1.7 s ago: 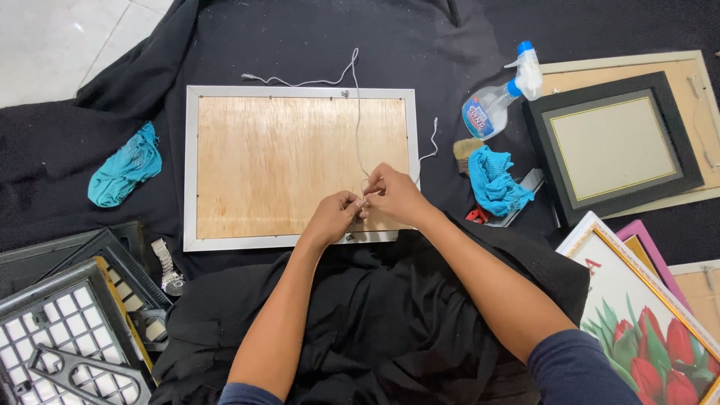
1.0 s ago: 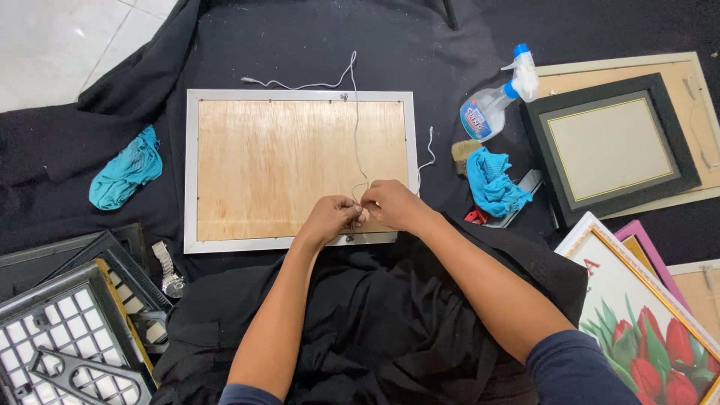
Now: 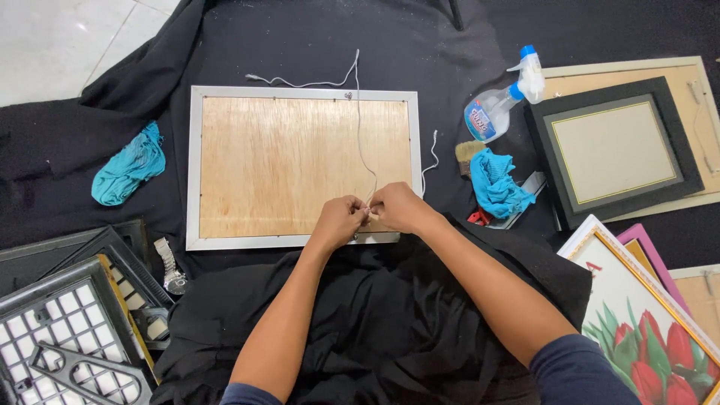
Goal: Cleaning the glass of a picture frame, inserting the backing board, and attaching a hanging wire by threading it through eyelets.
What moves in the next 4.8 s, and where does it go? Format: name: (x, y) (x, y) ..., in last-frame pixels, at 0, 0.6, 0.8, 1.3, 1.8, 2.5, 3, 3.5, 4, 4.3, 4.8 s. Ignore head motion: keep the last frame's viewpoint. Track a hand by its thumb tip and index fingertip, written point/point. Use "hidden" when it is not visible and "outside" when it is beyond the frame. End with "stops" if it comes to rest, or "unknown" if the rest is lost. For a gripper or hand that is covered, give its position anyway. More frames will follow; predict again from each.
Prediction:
white hanging string: (368, 169) (368, 172) (368, 173) (371, 184) (340, 194) (361, 187) (369, 192) (346, 204) (320, 186) (319, 184) (388, 188)
left hand: (369, 212)/(369, 215) (375, 219)/(369, 216) (373, 216)/(368, 216) (379, 226)/(376, 236) (170, 136)/(179, 143) (361, 211)/(335, 158) (358, 178)/(347, 170) (398, 27)/(376, 79) (383, 226)/(377, 209) (373, 218)/(369, 220) (371, 214)/(370, 216)
right hand: (374, 210)/(369, 206) (385, 204)/(381, 209) (383, 207)/(382, 213) (381, 208)/(380, 212) (383, 203)/(395, 208) (382, 203)/(382, 209) (387, 199)/(385, 202) (392, 211)/(399, 195) (380, 213)/(385, 215) (375, 209)/(376, 206) (414, 151)/(414, 153)

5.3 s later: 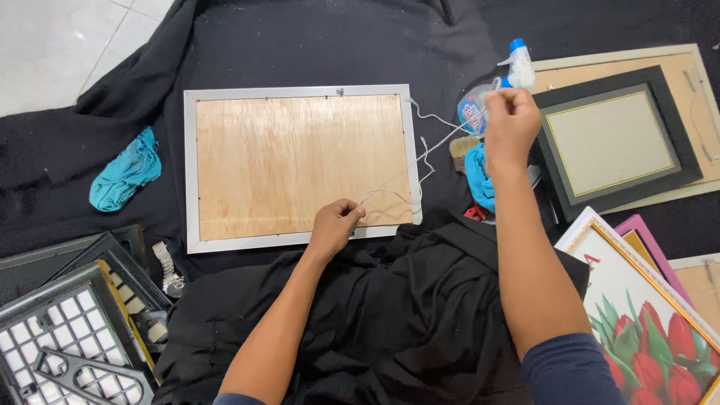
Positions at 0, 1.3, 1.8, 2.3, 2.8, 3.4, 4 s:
white hanging string: (411, 164) (363, 164) (365, 160) (378, 176) (356, 186) (348, 171) (337, 177)
right hand: (491, 97)/(490, 98) (384, 190)/(378, 180) (371, 205)/(368, 205) (405, 149)/(398, 167) (413, 173)/(408, 167) (364, 202)/(366, 207) (359, 198)/(369, 207)

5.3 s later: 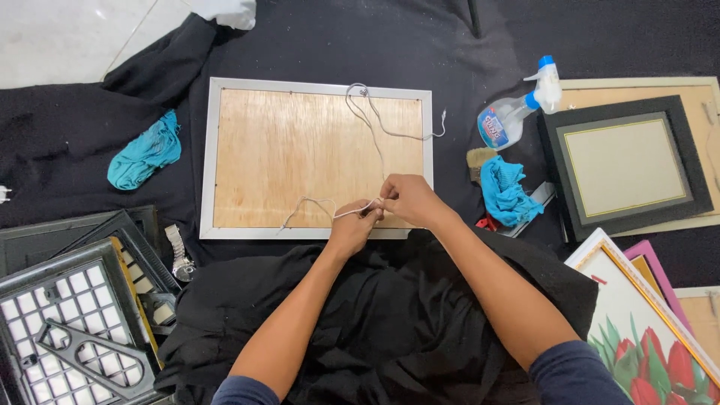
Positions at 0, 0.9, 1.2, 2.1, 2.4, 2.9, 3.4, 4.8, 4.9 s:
left hand: (380, 211)/(381, 210) (347, 184)/(321, 154) (389, 220)/(382, 202) (286, 151)/(286, 143) (376, 216)/(378, 193) (380, 202)/(376, 202) (294, 151)/(280, 122) (380, 219)/(373, 221) (381, 216)/(376, 214)
right hand: (383, 203)/(383, 197) (388, 209)/(387, 207) (386, 205)/(386, 210) (392, 204)/(399, 214) (389, 204)/(397, 213) (388, 208)/(391, 213) stops

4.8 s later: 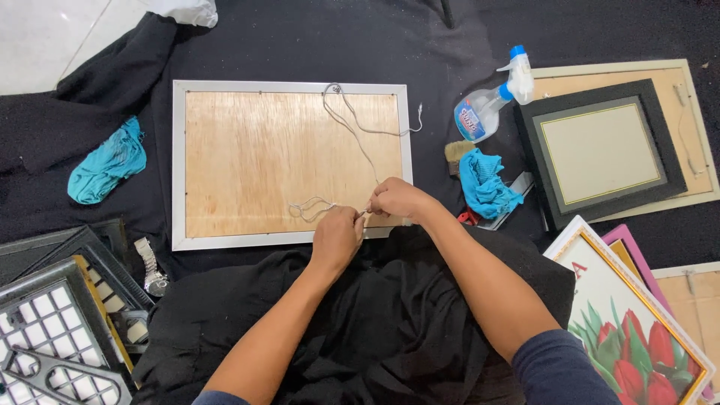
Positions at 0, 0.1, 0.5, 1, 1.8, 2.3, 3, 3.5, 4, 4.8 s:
left hand: (362, 220)/(356, 222) (364, 216)/(359, 215) (364, 216)/(362, 213) (369, 222)/(361, 196) (323, 152)/(329, 158) (358, 214)/(359, 188) (367, 209)/(368, 205) (368, 207)/(369, 205) (363, 203)/(364, 202) (369, 211)/(367, 213)
right hand: (366, 203)/(368, 211) (365, 205)/(369, 212) (368, 206)/(373, 213) (369, 207)/(374, 213) (379, 207)/(383, 210) (377, 203)/(372, 207) (372, 202)/(373, 208) (373, 203)/(371, 205) (370, 204)/(368, 202) (370, 200)/(369, 196)

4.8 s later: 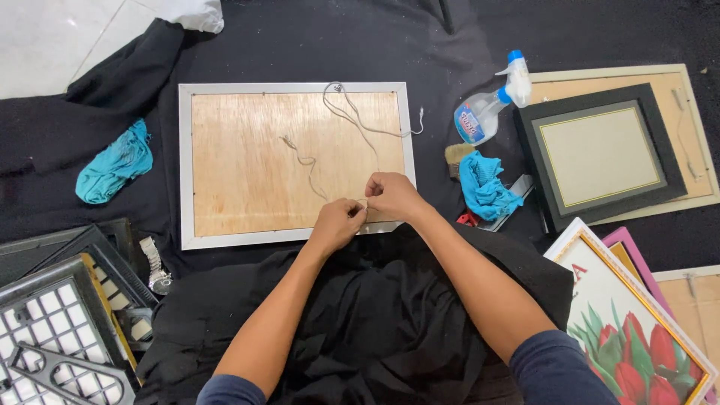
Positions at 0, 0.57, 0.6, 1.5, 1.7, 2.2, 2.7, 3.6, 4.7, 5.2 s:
left hand: (368, 212)/(366, 215) (362, 218)/(360, 215) (362, 218)/(361, 215) (365, 213)/(362, 213) (366, 215)/(361, 214) (366, 214)/(362, 215) (372, 215)/(367, 221) (369, 200)/(362, 201) (363, 196)/(361, 198) (363, 194)/(361, 197)

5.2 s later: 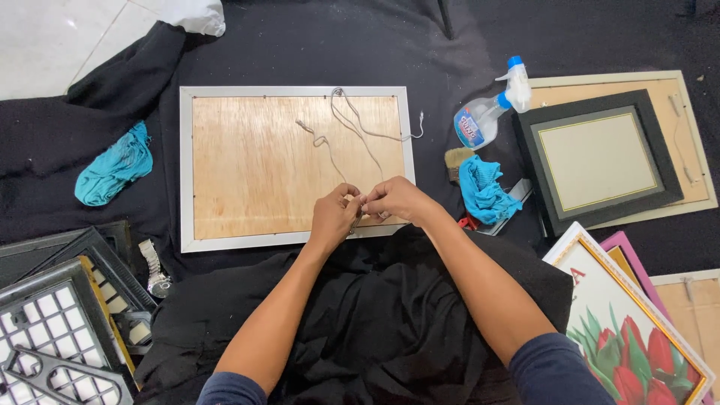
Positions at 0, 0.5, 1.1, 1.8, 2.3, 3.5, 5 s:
left hand: (363, 197)/(362, 200) (364, 221)/(356, 204) (373, 220)/(362, 214) (369, 218)/(360, 220) (336, 208)/(344, 212) (371, 209)/(367, 206) (373, 198)/(364, 199)
right hand: (365, 210)/(366, 207) (370, 205)/(367, 200) (373, 206)/(373, 207) (381, 206)/(372, 207) (372, 203)/(375, 207) stops

